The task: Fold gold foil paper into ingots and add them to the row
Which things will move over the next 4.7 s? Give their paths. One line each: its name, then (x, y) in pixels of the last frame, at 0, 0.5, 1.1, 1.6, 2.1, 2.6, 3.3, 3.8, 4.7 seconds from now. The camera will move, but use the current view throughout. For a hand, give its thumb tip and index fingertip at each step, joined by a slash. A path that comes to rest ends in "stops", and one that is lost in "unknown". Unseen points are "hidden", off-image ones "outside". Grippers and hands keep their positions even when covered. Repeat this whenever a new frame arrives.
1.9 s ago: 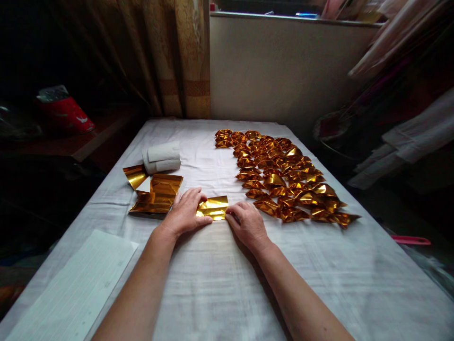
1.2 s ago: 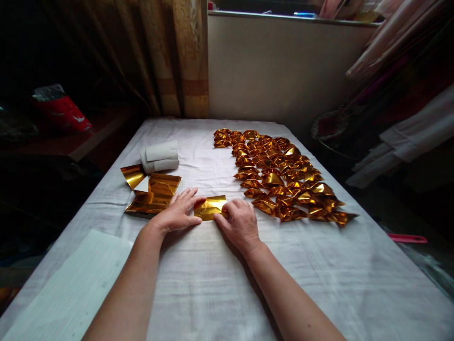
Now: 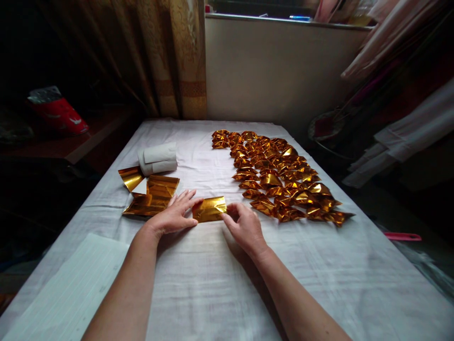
gold foil paper sheet: (210, 209) (210, 209) (214, 200) (222, 199) (228, 191) (217, 207) (213, 217) stops
left hand: (193, 223)/(202, 200) (194, 222)/(203, 200) (202, 211)/(204, 192) (221, 210)/(229, 194) (221, 211)/(230, 202) (209, 222)/(212, 219) (201, 223)/(202, 221) (206, 226)/(209, 225) (207, 237)/(213, 228)
right hand: (224, 215)/(226, 212) (227, 216)/(228, 206) (228, 206)/(232, 197) (234, 209)/(236, 200) (232, 211)/(228, 203) (228, 215)/(226, 214) (228, 221)/(227, 221) (229, 220)/(228, 222) (225, 244)/(223, 221)

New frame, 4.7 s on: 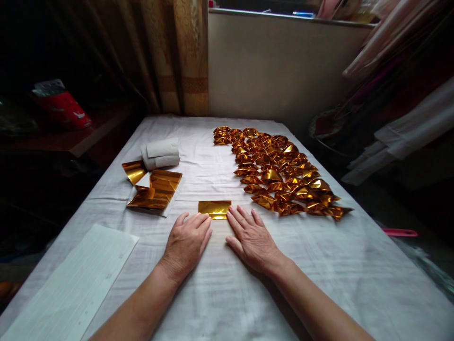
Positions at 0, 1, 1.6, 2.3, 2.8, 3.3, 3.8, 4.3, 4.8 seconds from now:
gold foil paper sheet: (214, 210) (215, 211) (216, 199) (201, 202) (209, 214) (214, 215) (215, 221) (214, 215) (214, 214)
left hand: (209, 228)/(215, 220) (203, 226)/(206, 221) (210, 228)/(212, 210) (195, 214)/(198, 213) (187, 213)/(192, 211) (200, 221)/(207, 220) (203, 233)/(209, 232) (201, 225)/(201, 222) (203, 225)/(208, 217)
right hand: (227, 236)/(225, 215) (230, 216)/(231, 210) (226, 212)/(224, 206) (213, 213)/(210, 195) (228, 209)/(218, 209) (230, 209)/(220, 207) (231, 232)/(221, 222) (230, 223)/(229, 225) (230, 220)/(230, 218)

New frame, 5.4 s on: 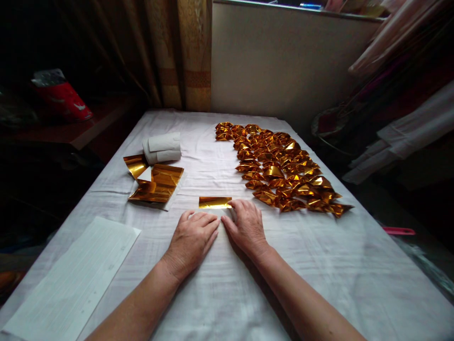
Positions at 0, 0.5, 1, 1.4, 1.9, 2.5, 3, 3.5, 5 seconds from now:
gold foil paper sheet: (215, 207) (215, 209) (215, 209) (216, 208) (212, 206) (210, 190) (210, 193) (209, 192) (207, 189)
left hand: (216, 230)/(222, 223) (202, 238)/(209, 226) (200, 221)/(198, 214) (201, 219)/(203, 212) (199, 209)/(202, 208) (210, 207)/(213, 195) (212, 213)/(214, 198) (209, 208)/(213, 203) (215, 213)/(214, 199)
right hand: (226, 215)/(228, 205) (233, 215)/(233, 206) (231, 219)/(232, 209) (232, 220)/(231, 213) (234, 208)/(227, 207) (220, 185)/(220, 178) (234, 207)/(220, 192) (222, 203)/(218, 204) (220, 194)/(222, 193)

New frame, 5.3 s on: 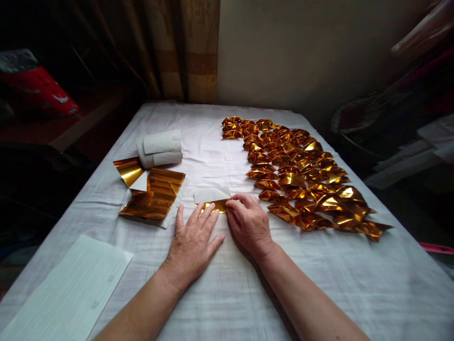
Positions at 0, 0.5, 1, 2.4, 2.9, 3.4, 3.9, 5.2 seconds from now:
left hand: (220, 233)/(220, 213) (223, 235)/(220, 211) (211, 243)/(203, 218) (204, 221)/(207, 209) (212, 222)/(210, 222) (211, 222)/(208, 223) (209, 219)/(205, 223) (214, 224)/(216, 217)
right hand: (230, 208)/(227, 206) (221, 230)/(217, 206) (221, 230)/(224, 205) (224, 225)/(217, 212) (224, 222)/(218, 216) (220, 219)/(218, 222) (219, 217)/(220, 218) (240, 212)/(229, 206)

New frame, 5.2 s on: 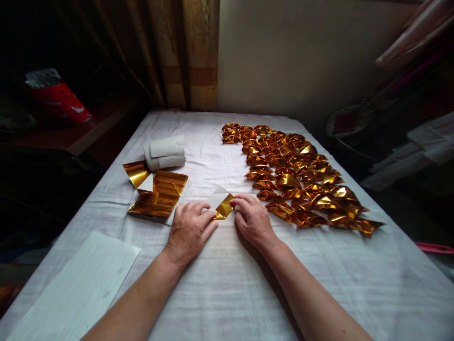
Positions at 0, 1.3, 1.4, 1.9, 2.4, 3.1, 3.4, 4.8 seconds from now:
gold foil paper sheet: (221, 204) (219, 215) stops
right hand: (240, 210)/(229, 204) (228, 223)/(225, 223) (230, 220)/(228, 220) (228, 215)/(229, 218) (227, 217)/(227, 217) (233, 213)/(228, 216) (230, 219)/(225, 217) (230, 218)/(228, 217)

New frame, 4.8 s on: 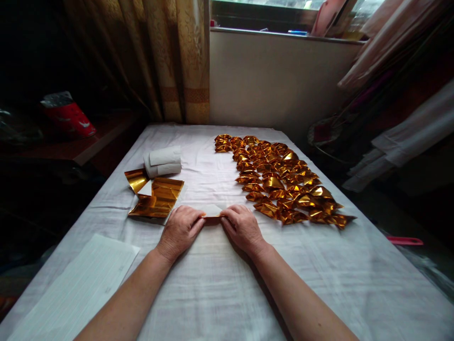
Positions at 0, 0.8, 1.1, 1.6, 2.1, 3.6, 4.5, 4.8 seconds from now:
left hand: (203, 219)/(205, 218) (202, 216)/(202, 214) (201, 214)/(201, 212) (201, 215)/(201, 211) (202, 216)/(203, 215) (200, 235)/(205, 218) (207, 220)/(207, 211) (209, 220)/(207, 216)
right hand: (222, 218)/(221, 217) (223, 213)/(225, 218) (223, 213)/(225, 217) (224, 212)/(225, 214) (212, 224)/(208, 209) (219, 229)/(220, 210) (228, 226)/(226, 221) (228, 226)/(227, 225)

